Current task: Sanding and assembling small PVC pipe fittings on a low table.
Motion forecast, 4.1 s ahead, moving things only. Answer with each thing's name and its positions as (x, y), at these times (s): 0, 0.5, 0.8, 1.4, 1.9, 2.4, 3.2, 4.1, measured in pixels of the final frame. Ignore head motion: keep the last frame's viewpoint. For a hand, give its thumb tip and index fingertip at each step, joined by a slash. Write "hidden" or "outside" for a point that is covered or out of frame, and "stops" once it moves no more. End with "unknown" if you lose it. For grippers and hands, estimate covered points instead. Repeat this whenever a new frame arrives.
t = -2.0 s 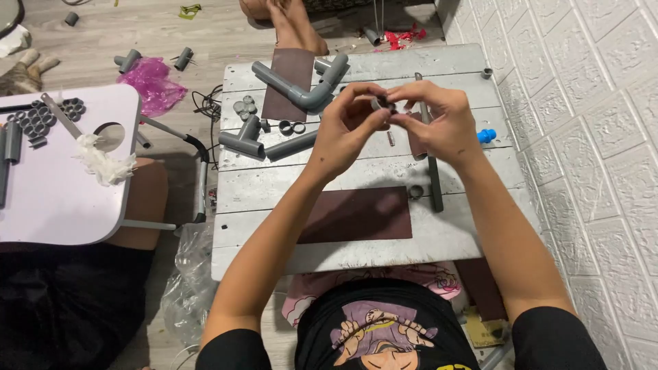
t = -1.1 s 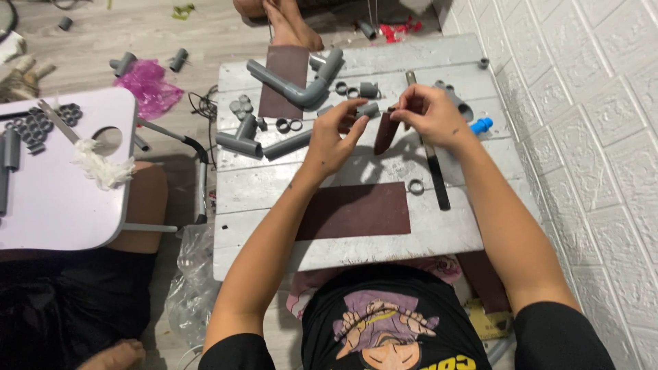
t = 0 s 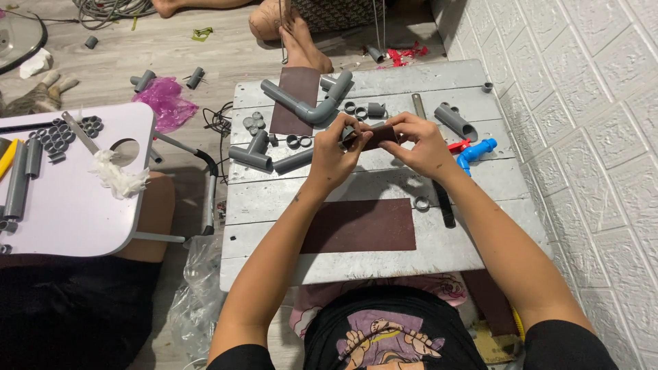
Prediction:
short gray PVC ring: (349, 134) (342, 117) (359, 125) (363, 125) (361, 134) (354, 131) (344, 138) (347, 136)
small folded brown sandpaper: (377, 136) (387, 120) (388, 123) (373, 123) (370, 125) (373, 138) (359, 171) (359, 177)
left hand: (370, 132)/(358, 134) (343, 122)/(354, 114) (368, 130)/(363, 108) (368, 133)/(364, 116) (366, 141)/(363, 126) (359, 138)/(354, 123) (359, 145)/(355, 133) (360, 137)/(357, 127)
right hand: (381, 141)/(382, 135) (400, 119)/(400, 124) (398, 121)/(397, 122) (376, 138)/(376, 156) (376, 142)/(361, 144) (369, 155)/(366, 151) (373, 154)/(370, 143) (372, 172)/(364, 154)

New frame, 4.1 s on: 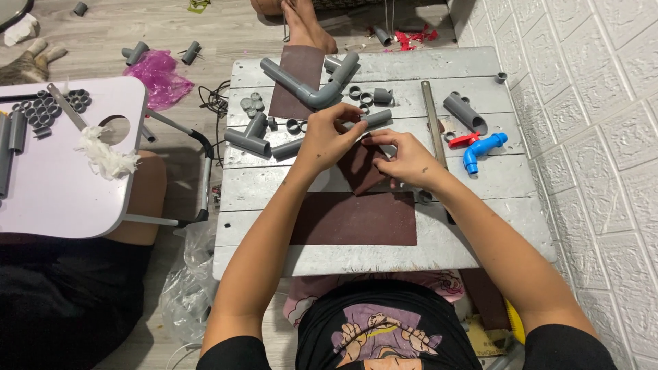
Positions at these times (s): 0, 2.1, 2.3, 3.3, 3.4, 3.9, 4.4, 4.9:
short gray PVC ring: (351, 123) hidden hidden (372, 150) (370, 146) (378, 162) (374, 153) (376, 155)
small folded brown sandpaper: (362, 166) hidden (375, 158) (371, 153) stops
right hand: (375, 162)/(367, 142) (382, 151)/(364, 140) (395, 153)/(376, 135) (377, 152)/(372, 146) (376, 148)/(370, 143) (380, 156)/(376, 151) stops

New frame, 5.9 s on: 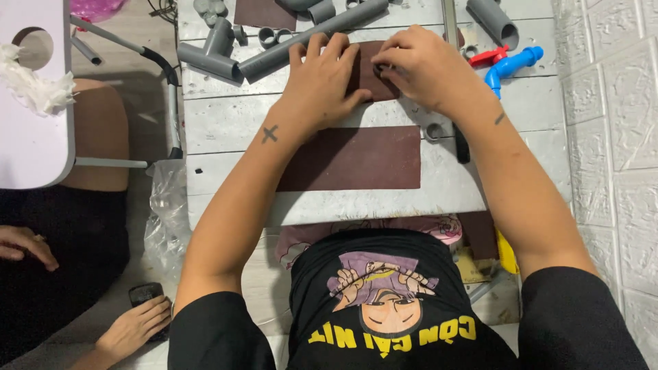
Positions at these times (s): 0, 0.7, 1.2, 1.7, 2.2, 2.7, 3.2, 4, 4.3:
short gray PVC ring: (381, 70) (385, 156) (372, 151) (382, 164) (386, 168) (388, 174) (389, 184) (365, 124) (383, 144)
small folded brown sandpaper: (370, 72) (356, 84) stops
long brown sandpaper sheet: (347, 158) (351, 160) (361, 167) stops
left hand: (364, 91)/(352, 46) (361, 206)/(342, 175) (378, 190)/(330, 133) (378, 190)/(342, 127) (378, 193)/(344, 127) (376, 194)/(344, 127) (373, 195)/(341, 128) (373, 197)/(342, 129) (368, 181)/(353, 132)
right hand: (388, 76)/(380, 65) (387, 164)/(386, 150) (382, 165)/(370, 152) (389, 171)/(374, 162) (394, 176)/(377, 164) (395, 183)/(378, 169) (390, 189)/(378, 175) (363, 133)/(357, 121) (379, 156)/(376, 140)

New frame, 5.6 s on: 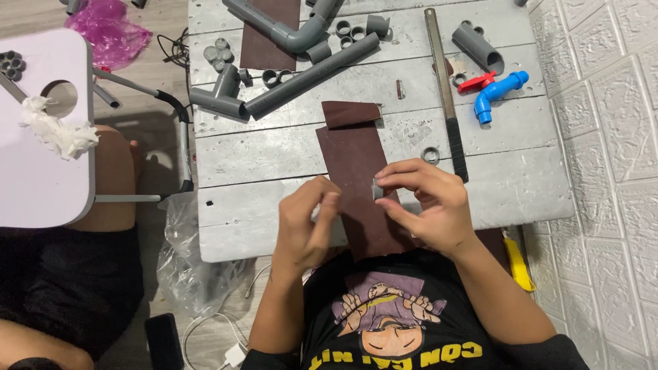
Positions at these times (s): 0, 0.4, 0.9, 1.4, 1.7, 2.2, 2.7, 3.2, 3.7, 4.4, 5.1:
short gray PVC ring: (378, 189) (375, 196) (375, 202) (369, 180) (355, 184) (355, 184) (359, 174) (366, 182) (373, 182) (357, 139) (377, 163)
left hand: (341, 191)/(347, 200) (364, 193)/(370, 182) (363, 190)/(370, 190) (278, 184)/(292, 196) (217, 196)/(254, 212) (304, 287)/(265, 222) (344, 205)/(331, 166) (346, 197)/(332, 158) stops
right hand: (376, 199)/(378, 184) (379, 205)/(384, 187) (375, 210)/(377, 193) (367, 185)/(366, 173) (381, 177)/(372, 176) (325, 259)/(255, 277) (360, 184)/(355, 171) (363, 185)/(358, 178) (370, 186)/(364, 182) (356, 145)/(349, 139) (370, 165)/(358, 158)

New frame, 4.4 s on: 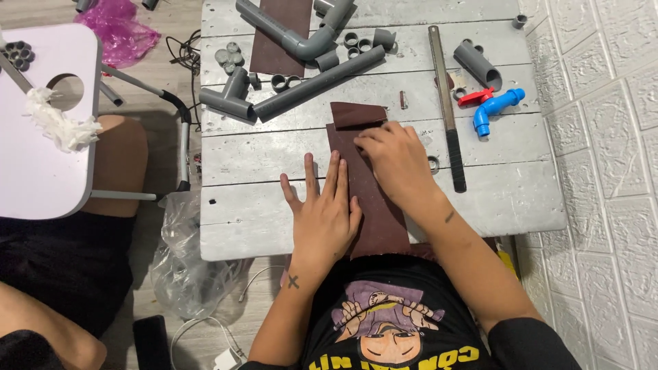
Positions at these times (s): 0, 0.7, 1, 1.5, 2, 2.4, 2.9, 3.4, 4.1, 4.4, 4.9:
short gray PVC ring: (365, 147) (384, 170) (390, 192) (371, 133) (361, 101) (375, 128) (364, 80) (362, 88) (364, 82) (370, 77) (339, 52)
left hand: (353, 199)/(341, 162) (353, 198)/(342, 161) (354, 196)/(342, 159) (354, 197)/(342, 159) (355, 194)/(342, 157) (358, 155)/(355, 141) (367, 95)/(364, 94) (352, 89)/(357, 89) (341, 70)/(341, 97) (364, 89)/(365, 66) (339, 63)/(340, 38)
right hand: (364, 152)/(358, 146) (378, 171)/(366, 165) (381, 189)/(370, 180) (370, 149)/(361, 140) (356, 112)/(351, 107) (371, 144)/(377, 112) (364, 91)/(369, 74) (364, 92)/(363, 86) (365, 93)/(371, 70) (366, 90)/(375, 72) (370, 81)/(363, 48)

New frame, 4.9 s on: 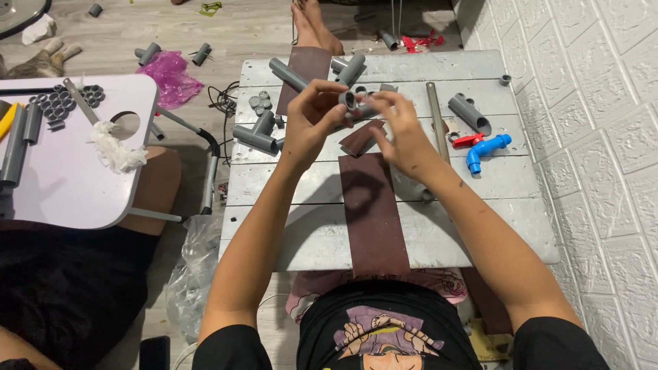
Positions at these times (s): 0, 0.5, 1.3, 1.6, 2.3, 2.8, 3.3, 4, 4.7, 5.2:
short gray PVC ring: (349, 100) (342, 96) (334, 89) (323, 98) (323, 102) (318, 105) (324, 109) (317, 113) (320, 124) (324, 117)
small folded brown sandpaper: (361, 139) (356, 138) (368, 118) (374, 120) (374, 121) (370, 124) (362, 132) (364, 125) (358, 113) (361, 118)
left hand: (349, 106)/(350, 89) (333, 102)/(334, 76) (324, 90)/(331, 74) (312, 86)/(339, 89) (343, 96)/(337, 107) (361, 114)/(331, 112) (367, 124)/(333, 118) (367, 118)/(331, 123) (362, 118)/(329, 131) (356, 116)/(336, 122)
right hand: (373, 125)/(368, 100) (372, 135)/(365, 127) (378, 130)/(379, 123) (379, 130)/(376, 93) (368, 121)/(369, 112) (371, 119)/(367, 127) (369, 120)/(367, 139) (358, 131)/(370, 128) (372, 123)/(361, 109) (362, 132)/(362, 126)

